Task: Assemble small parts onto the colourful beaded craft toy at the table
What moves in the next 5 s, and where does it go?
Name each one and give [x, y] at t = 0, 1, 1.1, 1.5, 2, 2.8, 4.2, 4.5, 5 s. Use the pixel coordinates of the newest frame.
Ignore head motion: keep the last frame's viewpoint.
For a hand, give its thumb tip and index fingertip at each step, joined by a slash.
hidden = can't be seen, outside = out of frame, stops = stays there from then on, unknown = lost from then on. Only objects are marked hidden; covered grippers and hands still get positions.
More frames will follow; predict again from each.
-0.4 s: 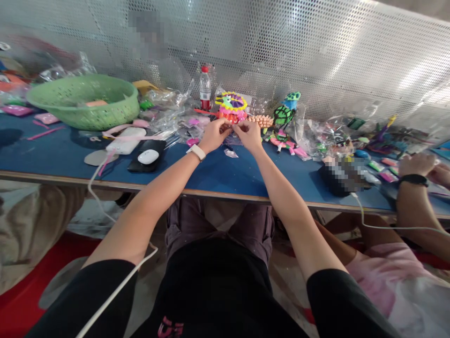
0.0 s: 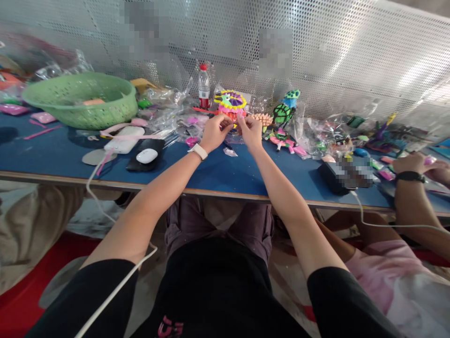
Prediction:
right hand: [235, 112]/[234, 128] [229, 123]/[230, 125] [230, 123]/[231, 125] [229, 125]/[231, 126] [231, 126]/[231, 127] [230, 120]/[233, 126] [229, 123]/[232, 131] stops

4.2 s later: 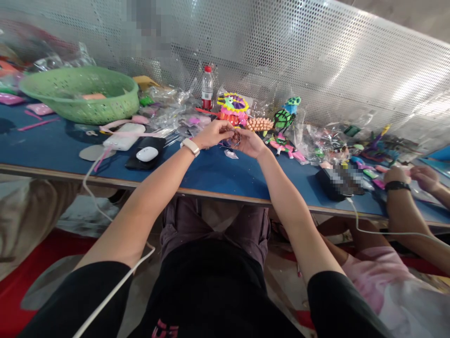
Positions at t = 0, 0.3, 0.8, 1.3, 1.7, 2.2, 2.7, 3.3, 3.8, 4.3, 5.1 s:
left hand: [237, 135]/[233, 134] [236, 134]/[231, 134] [233, 132]/[230, 133] [231, 135]/[231, 135] [231, 136]/[232, 136] [229, 128]/[231, 124] [228, 131]/[229, 130] [173, 141]/[170, 130] [175, 158]/[151, 141] [145, 154]/[136, 133] [145, 158]/[137, 131]

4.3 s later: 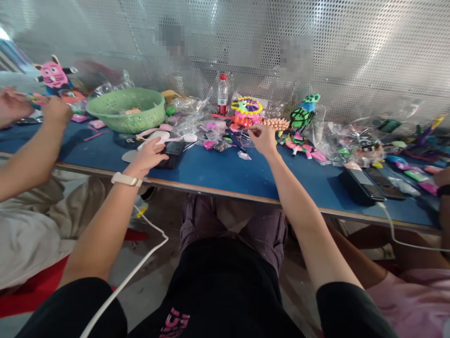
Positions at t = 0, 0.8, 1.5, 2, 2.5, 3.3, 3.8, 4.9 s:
left hand: [169, 156]/[162, 138] [169, 159]/[163, 136] [166, 154]/[161, 139] [172, 159]/[164, 139] [165, 147]/[169, 140] [166, 147]/[171, 139] [165, 147]/[172, 138] [171, 149]/[173, 137]

